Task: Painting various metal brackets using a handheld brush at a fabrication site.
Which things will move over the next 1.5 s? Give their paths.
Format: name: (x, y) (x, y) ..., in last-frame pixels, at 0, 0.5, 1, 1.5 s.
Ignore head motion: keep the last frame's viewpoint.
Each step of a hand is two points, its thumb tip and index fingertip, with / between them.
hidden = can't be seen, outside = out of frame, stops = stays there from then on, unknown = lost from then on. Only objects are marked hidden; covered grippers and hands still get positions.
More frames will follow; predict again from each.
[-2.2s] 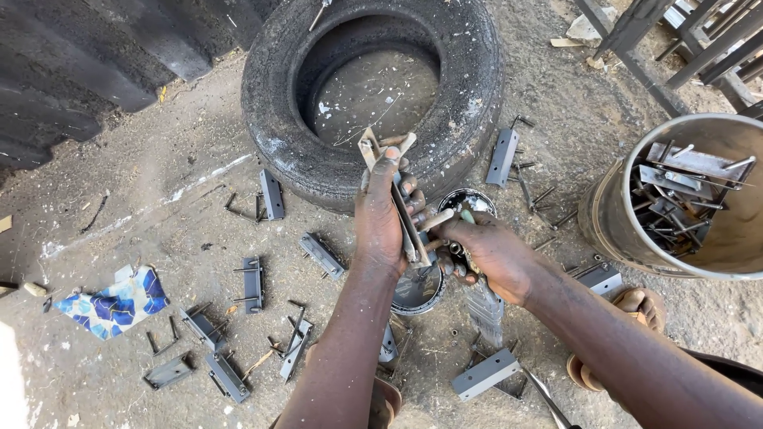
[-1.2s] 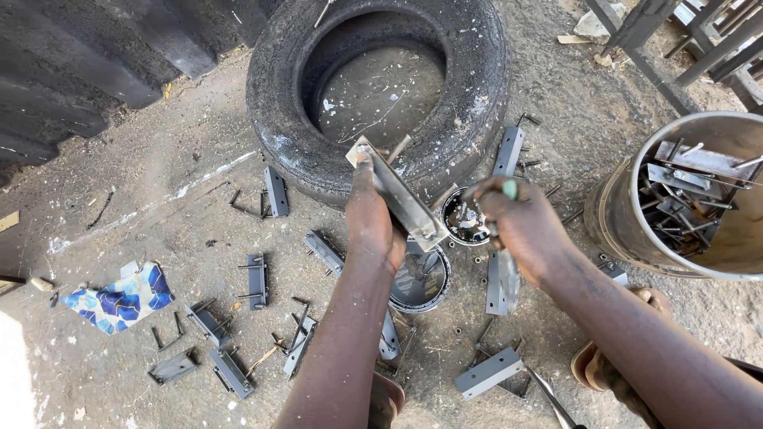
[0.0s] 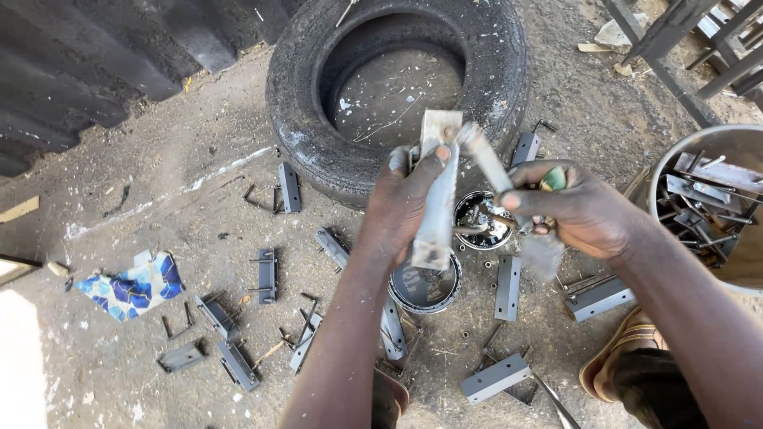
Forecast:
metal angle bracket with holes: (436, 191) (410, 201) (457, 181) (444, 184)
paintbrush with yellow and green handle: (546, 226) (579, 217) (500, 207) (536, 231)
flat metal strap with two bolts: (491, 169) (566, 141) (487, 184) (498, 186)
flat metal strap with two bolts: (442, 175) (453, 183) (463, 190) (467, 187)
left hand: (440, 161)/(429, 163) (425, 176)/(407, 181) (455, 189)/(460, 187) (430, 187)/(430, 186)
right hand: (513, 200)/(509, 193) (542, 176)/(533, 183) (474, 211)/(489, 219) (483, 213)/(479, 204)

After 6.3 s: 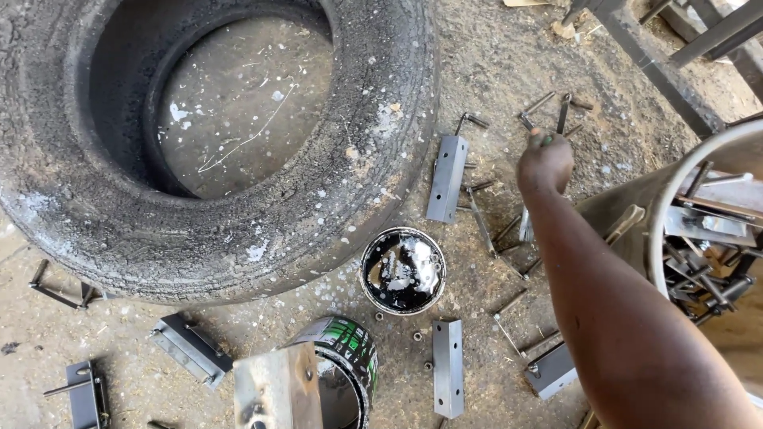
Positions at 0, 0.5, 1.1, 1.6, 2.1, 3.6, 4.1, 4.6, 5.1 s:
metal angle bracket with holes: hidden hidden (229, 428) outside outside outside outside outside outside
paintbrush with yellow and green handle: (534, 185) (530, 187) (523, 190) outside outside outside (327, 419) (340, 422) outside
right hand: (534, 137)/(533, 151) (530, 160)/(533, 153) (517, 133)/(528, 133) (301, 391)/(336, 391) (284, 412)/(281, 406) outside/(313, 415) outside/(352, 420) (357, 426)/(364, 410) outside

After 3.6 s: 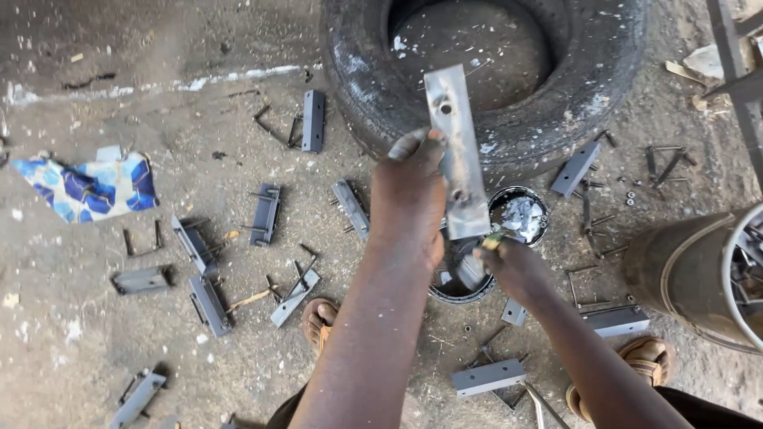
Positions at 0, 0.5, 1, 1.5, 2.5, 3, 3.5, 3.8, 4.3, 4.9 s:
metal angle bracket with holes: (458, 153) (469, 173) (485, 186) (556, 244) (566, 222) (528, 176) (506, 171) (552, 195) (555, 201) (542, 232)
paintbrush with yellow and green handle: (480, 256) (488, 264) (563, 233) (719, 197) (736, 276) (668, 263) (708, 322) outside (710, 258) outside
left hand: (439, 147)/(445, 137) (458, 156)/(467, 160) (471, 160)/(476, 162) (551, 208)/(567, 218) (559, 188)/(567, 195) (514, 155)/(515, 143) (486, 158)/(498, 146) (535, 170)/(541, 168) (545, 174)/(547, 170) (533, 241)/(528, 233)
right hand: (477, 251)/(485, 257) (488, 266)/(497, 274) (590, 226)/(568, 237) (731, 211)/(721, 193) (716, 284)/(705, 242) (664, 288)/(640, 266) (685, 336)/(650, 303) (728, 246)/(731, 195) (694, 276)/(668, 242) outside

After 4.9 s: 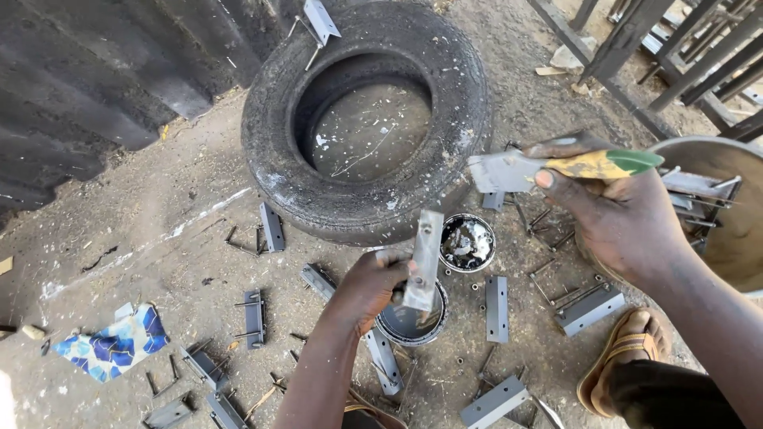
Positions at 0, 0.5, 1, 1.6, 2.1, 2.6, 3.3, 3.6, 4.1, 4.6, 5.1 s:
metal angle bracket with holes: (423, 260) (402, 223) (416, 225) (430, 222) (434, 212) (431, 205) (438, 205) (440, 206) (442, 202) (435, 202) (434, 203)
paintbrush with yellow and green handle: (560, 168) (560, 166) (554, 162) (526, 151) (495, 180) (491, 187) (533, 142) (475, 229) (483, 221) (488, 237) (504, 186)
left hand: (413, 271)/(418, 263) (406, 252)/(407, 228) (417, 269)/(411, 247) (419, 263)/(413, 247) (406, 242)/(400, 236) (402, 240)/(399, 231) (401, 238)/(405, 227) (398, 239)/(404, 232) (397, 244)/(403, 233) (393, 238)/(398, 229) (415, 241)/(414, 226)
right hand: (539, 181)/(528, 158) (536, 174)/(523, 156) (540, 168)/(526, 153) (513, 173)/(506, 156) (486, 195)/(474, 183) (482, 206)/(468, 186) (527, 143)/(526, 126) (485, 229)/(456, 222) (496, 226)/(467, 220) (485, 234)/(468, 234) (496, 191)/(484, 183)

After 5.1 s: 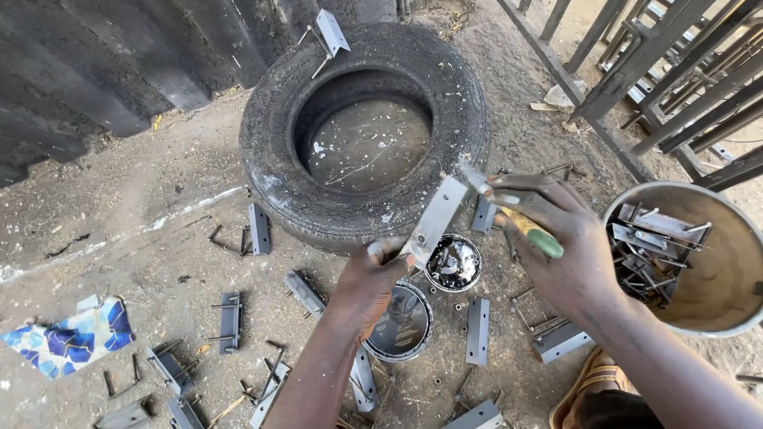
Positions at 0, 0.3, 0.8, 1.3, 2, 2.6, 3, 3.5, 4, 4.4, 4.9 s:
metal angle bracket with holes: (434, 222) (433, 222) (445, 204) (450, 220) (432, 219) (421, 219) (417, 202) (435, 213) (418, 208) (408, 206) (429, 224)
paintbrush with yellow and green handle: (508, 212) (476, 243) (497, 220) (501, 224) (479, 249) (457, 264) (462, 270) (579, 150) (521, 192) (459, 275) (589, 166)
left hand: (413, 257)/(412, 242) (409, 260)/(407, 248) (408, 252)/(408, 239) (408, 255)/(412, 244) (398, 254)/(398, 240) (381, 262)/(379, 250) (379, 247)/(382, 238) (385, 251)/(395, 238) (377, 250)/(382, 239) (373, 248)/(378, 239) (383, 262)/(389, 249)
right hand: (500, 216)/(489, 207) (475, 256)/(455, 242) (484, 229)/(476, 213) (498, 236)/(485, 220) (482, 253)/(463, 240) (456, 263)/(432, 257) (483, 278)/(446, 272) (554, 166)/(551, 146) (512, 216)/(498, 190) (462, 289)/(441, 265) (553, 190)/(559, 177)

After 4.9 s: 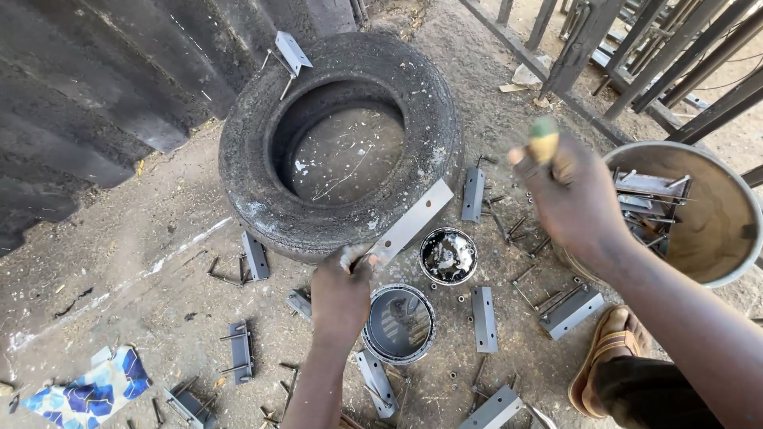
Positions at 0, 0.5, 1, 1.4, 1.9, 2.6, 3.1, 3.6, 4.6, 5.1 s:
metal angle bracket with holes: (408, 225) (412, 233) (416, 241) (361, 238) (276, 237) (280, 231) (285, 220) (386, 225) (428, 218) (353, 265)
paintbrush with yellow and green handle: (542, 145) (445, 257) (441, 275) (453, 232) (389, 314) (395, 317) (403, 313) (479, 212) (523, 172) (458, 213)
left hand: (369, 270)/(374, 256) (409, 271)/(406, 267) (405, 257)/(411, 285) (353, 264)/(354, 280) (268, 265)/(277, 266) (267, 258)/(279, 255) (273, 254)/(285, 251) (354, 248)/(366, 259) (388, 247)/(399, 249) (315, 296)/(326, 297)
right hand: (512, 174)/(517, 160) (446, 269)/(447, 259) (440, 276)/(436, 267) (436, 238)/(431, 228) (382, 328)/(383, 315) (393, 332)/(390, 319) (404, 317)/(418, 311) (476, 206)/(466, 207) (510, 180)/(508, 184) (440, 240)/(441, 222)

